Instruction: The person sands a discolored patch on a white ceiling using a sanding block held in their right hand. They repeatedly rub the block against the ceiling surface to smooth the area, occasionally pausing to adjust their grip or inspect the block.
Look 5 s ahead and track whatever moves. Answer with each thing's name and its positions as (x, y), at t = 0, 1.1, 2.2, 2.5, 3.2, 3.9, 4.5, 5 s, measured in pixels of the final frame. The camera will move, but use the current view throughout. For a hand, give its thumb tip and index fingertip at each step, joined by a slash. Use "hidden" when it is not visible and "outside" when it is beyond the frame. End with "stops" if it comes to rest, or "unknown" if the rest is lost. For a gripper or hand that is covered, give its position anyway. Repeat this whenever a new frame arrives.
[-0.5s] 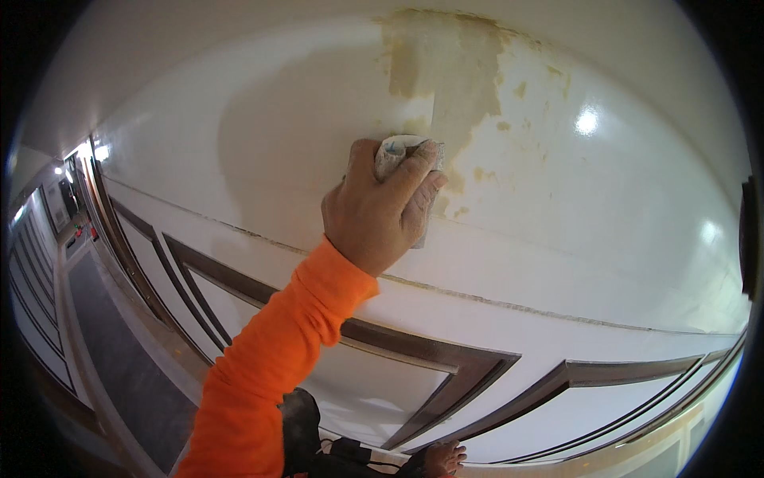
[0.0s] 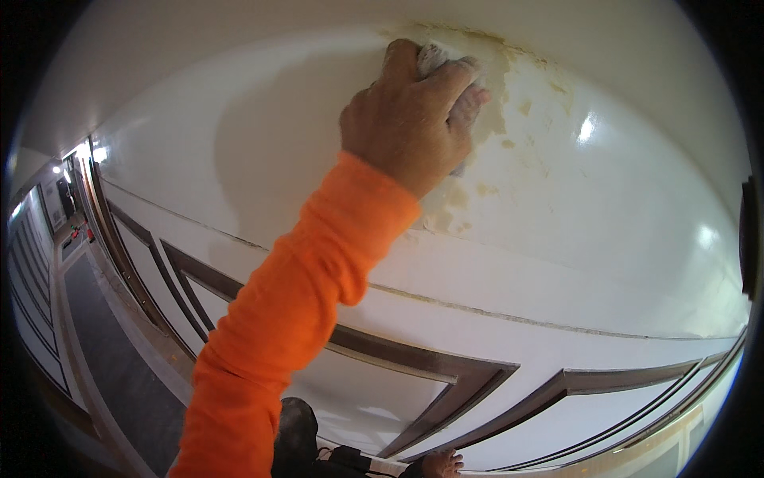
sandpaper-wrapped sanding block: (444, 93) (418, 155) (413, 156) (406, 192) (417, 158) (412, 153) (417, 176) (433, 81)
left hand: (473, 125)/(459, 93) (443, 154)/(436, 125) (447, 146)/(438, 123) (437, 186)/(430, 159) (447, 156)/(440, 131) (438, 156)/(437, 128) (447, 161)/(437, 135) (455, 113)/(449, 85)

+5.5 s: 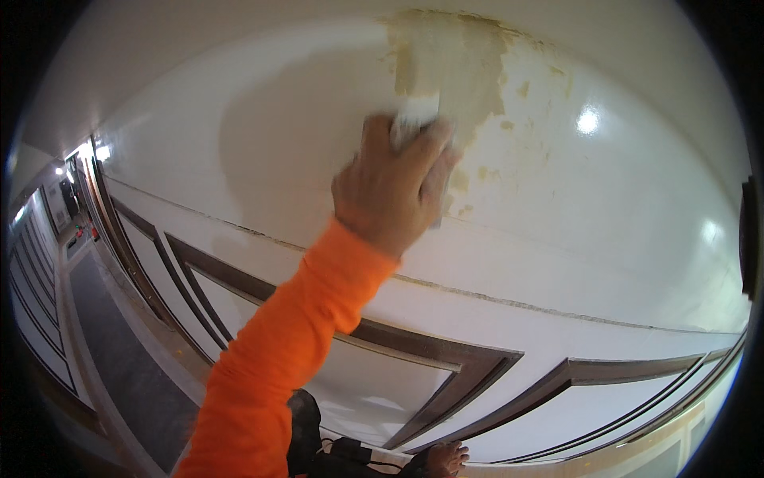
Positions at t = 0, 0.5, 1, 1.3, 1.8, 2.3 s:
sandpaper-wrapped sanding block: (421, 146) (428, 81) (415, 120) (417, 116) (423, 93) (411, 177)
left hand: (447, 142)/(441, 117) (453, 90)/(438, 60) (444, 111)/(419, 75) (447, 106)/(423, 69) (446, 90)/(422, 55) (441, 166)/(417, 130)
right hand: (433, 450)/(455, 444) (434, 446)/(456, 442) (433, 449)/(452, 442) (435, 449)/(454, 444) (436, 446)/(456, 441) (455, 443)/(466, 444)

